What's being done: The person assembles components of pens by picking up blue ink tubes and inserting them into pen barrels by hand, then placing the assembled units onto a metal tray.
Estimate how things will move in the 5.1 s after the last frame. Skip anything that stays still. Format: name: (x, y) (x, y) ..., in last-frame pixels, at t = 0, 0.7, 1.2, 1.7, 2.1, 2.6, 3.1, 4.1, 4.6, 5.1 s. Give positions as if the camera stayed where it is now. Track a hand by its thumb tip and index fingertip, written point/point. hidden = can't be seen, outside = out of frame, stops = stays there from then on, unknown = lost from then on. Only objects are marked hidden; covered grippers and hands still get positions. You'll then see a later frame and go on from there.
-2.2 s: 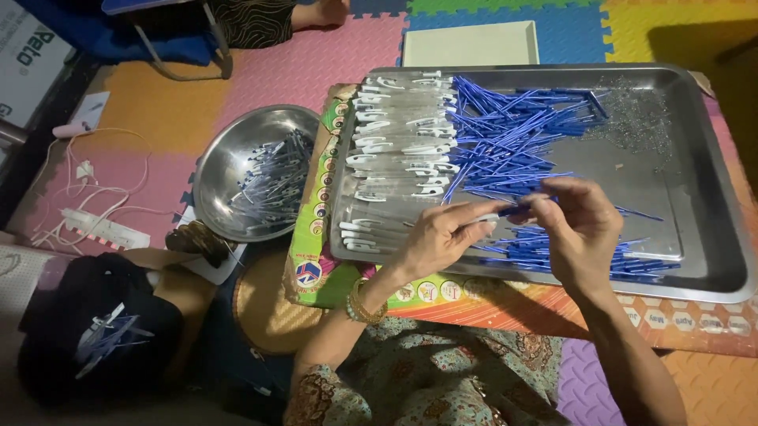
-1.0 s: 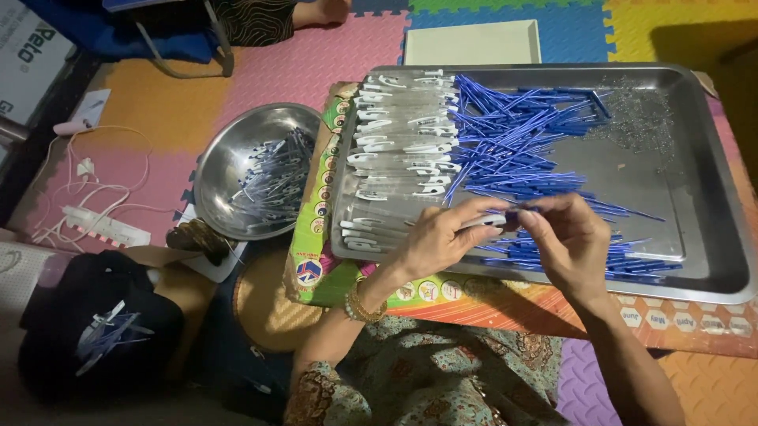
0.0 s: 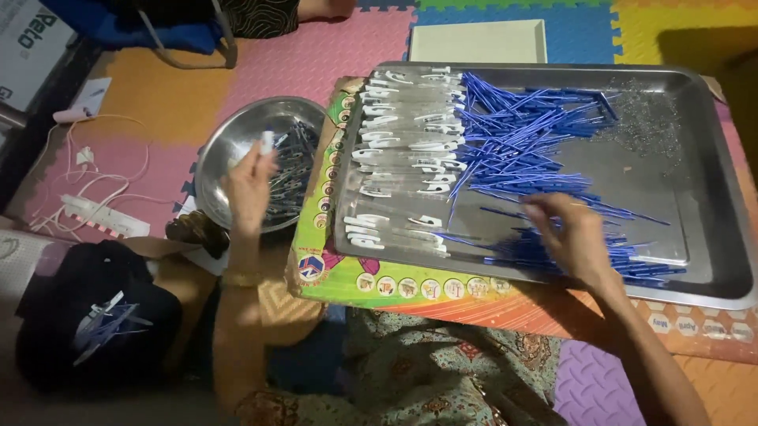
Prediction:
blue ink tube: (463, 176) (468, 182) (480, 188) (463, 169) (468, 166) (476, 167) (478, 169) (526, 180) (554, 176) (603, 175)
clear pen barrel with white clip: (405, 221) hidden hidden hidden hidden hidden hidden (411, 219) (459, 210) (466, 219)
left hand: (268, 156)/(263, 141) (461, 207)/(464, 199) (479, 177)/(488, 174) (458, 160)/(470, 149) (458, 155)/(470, 143) (465, 152)/(479, 141) (469, 155)/(484, 145) (426, 224)/(427, 219) (466, 215)/(476, 202) (491, 253)/(494, 218)
right hand: (526, 211)/(523, 202) (502, 221)/(500, 213) (607, 145)/(618, 132) (633, 151)/(633, 160) (568, 196)/(565, 185) (515, 207)/(514, 201) (513, 209)/(512, 199) (511, 199)/(513, 196) (532, 189)/(537, 185) (572, 192)/(579, 188)

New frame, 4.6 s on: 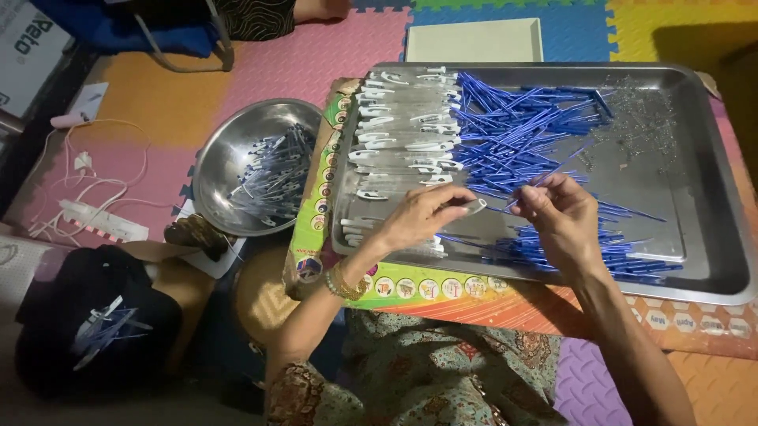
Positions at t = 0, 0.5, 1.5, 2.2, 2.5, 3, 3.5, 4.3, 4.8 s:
blue ink tube: (550, 175) (599, 173) (589, 203) (555, 212) (605, 201) (596, 195) (576, 190) hidden hidden
clear pen barrel with white clip: (456, 211) (463, 220) (477, 217) (478, 216) (479, 211) (480, 212) (480, 209) (475, 185) (484, 190)
left hand: (463, 215)/(473, 202) (488, 253)/(491, 217) (503, 230)/(507, 214) (502, 229)/(509, 218) (504, 225)/(502, 193) (501, 222)/(516, 196) (493, 216)/(504, 196) (486, 200)/(493, 178) (494, 206)/(501, 178)
right hand: (529, 188)/(534, 184) (569, 191)/(576, 187) (553, 214)/(567, 208) (520, 226)/(529, 219) (558, 210)/(566, 204) (545, 202)/(561, 199) (536, 202)/(544, 193) (565, 185)/(562, 185) (556, 181)/(551, 161)

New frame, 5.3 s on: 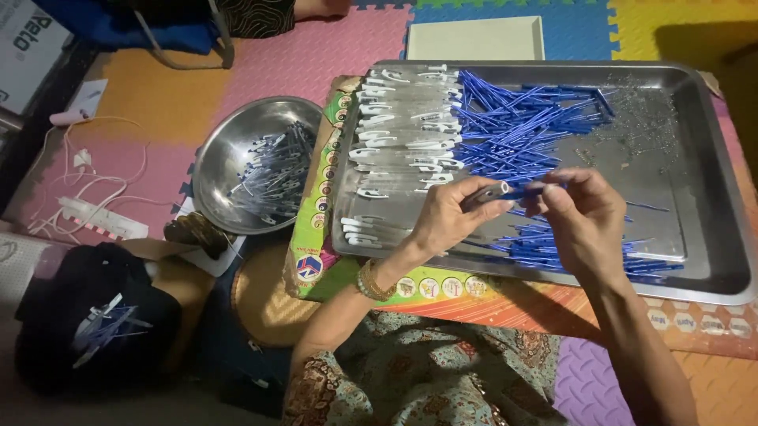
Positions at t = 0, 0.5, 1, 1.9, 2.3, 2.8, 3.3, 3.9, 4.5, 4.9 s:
clear pen barrel with white clip: (483, 196) (486, 209) (481, 217) (479, 215) (482, 216) (400, 175) hidden hidden hidden hidden
short blue pen plunger: (528, 192) (569, 193) (539, 206) (523, 205) hidden hidden hidden hidden hidden hidden
left hand: (505, 209)/(505, 191) (502, 219)/(520, 196) (497, 229)/(514, 204) (492, 227)/(503, 203) (487, 227)/(502, 204) (414, 189)/(417, 166) (265, 185)/(237, 156) (489, 175)/(500, 160) (527, 165)/(538, 142) (506, 186)/(511, 169)
right hand: (548, 195)/(548, 180) (574, 199)/(578, 186) (557, 209)/(560, 190) (528, 213)/(542, 200) (521, 207)/(537, 193) (584, 191)/(598, 163) (636, 172)/(636, 170) (568, 164)/(570, 180) (572, 163)/(586, 159) (599, 169)/(596, 170)

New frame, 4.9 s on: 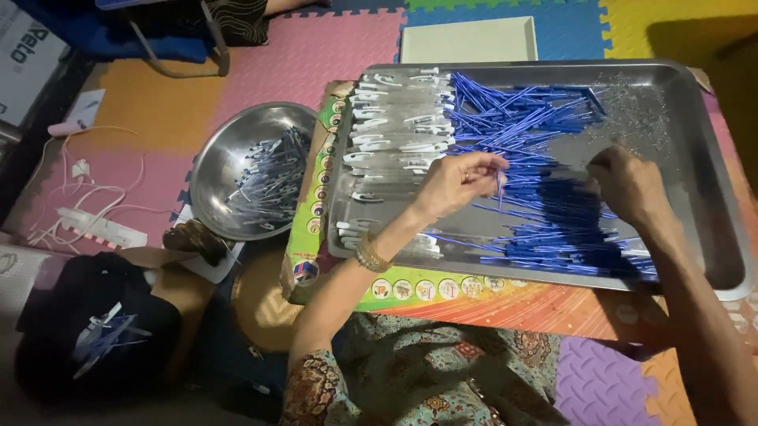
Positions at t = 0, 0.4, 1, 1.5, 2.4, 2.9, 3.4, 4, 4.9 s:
blue ink tube: (500, 183) (474, 146) (486, 158) (503, 161) (562, 178) (591, 195) (591, 180) (543, 162) hidden
clear pen barrel with white clip: hidden hidden hidden hidden (413, 186) (467, 185) (484, 211) (485, 207) (477, 181)
left hand: (502, 185)/(506, 167) (493, 174)/(503, 165) (503, 177)/(509, 176) (489, 202)/(498, 179) (414, 159)/(412, 152) (417, 168)/(414, 167) (469, 222)/(472, 217) (493, 219)/(501, 196) (480, 193)/(487, 171)
right hand: (594, 166)/(591, 167) (528, 207)/(529, 198) (518, 205)/(519, 194) (499, 201)/(499, 194) (504, 206)/(508, 200) (517, 199)/(528, 193) (525, 205)/(529, 198) (514, 196)/(505, 169) (542, 177)/(542, 166)

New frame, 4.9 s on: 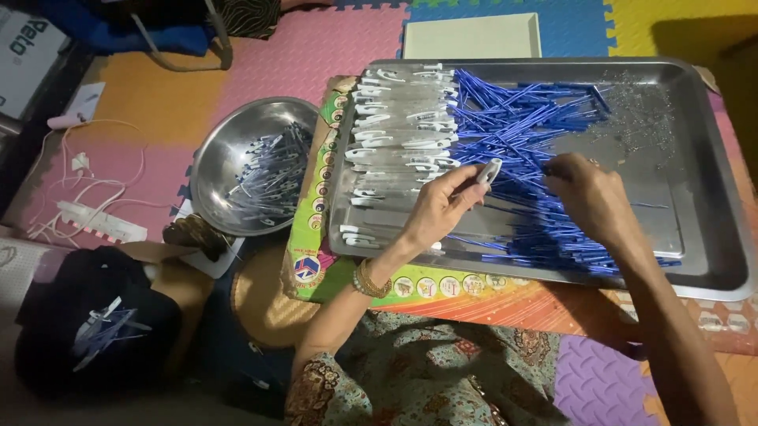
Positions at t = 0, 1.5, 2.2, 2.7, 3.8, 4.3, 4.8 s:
clear pen barrel with white clip: (481, 180) (488, 217) (487, 220) (487, 220) (493, 213) (492, 219) (498, 215)
left hand: (484, 192)/(491, 170) (494, 224)/(520, 196) (491, 230)/(521, 205) (491, 230)/(519, 204) (501, 224)/(519, 205) (499, 232)/(514, 212) (496, 231)/(512, 208)
right hand: (546, 177)/(547, 165) (551, 196)/(548, 176) (554, 197)/(565, 191) (544, 207)/(548, 192) (518, 218)/(527, 201) (530, 212)/(528, 207) (545, 196)/(538, 194)

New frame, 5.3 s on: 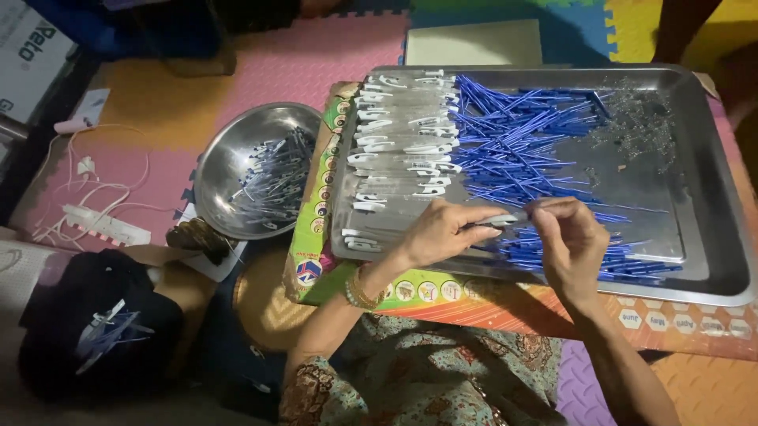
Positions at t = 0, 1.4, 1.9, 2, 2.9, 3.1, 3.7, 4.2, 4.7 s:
clear pen barrel with white clip: (493, 221) (479, 227) (485, 229) (488, 229) (480, 222) (486, 222) (497, 223) (288, 159) hidden
left hand: (494, 236)/(507, 216) (490, 241)/(509, 218) (493, 242)/(509, 212) (495, 243)/(509, 219) (479, 237)/(490, 214) (486, 242)/(497, 213) (497, 237)/(510, 212) (291, 168)/(294, 158) (310, 166)/(301, 143)
right hand: (533, 209)/(530, 215) (550, 224)/(543, 205) (533, 227)/(536, 217) (517, 224)/(525, 220) (531, 222)/(531, 195) (523, 215)/(519, 211) (538, 229)/(531, 206) (614, 198)/(612, 185) (528, 209)/(527, 187)

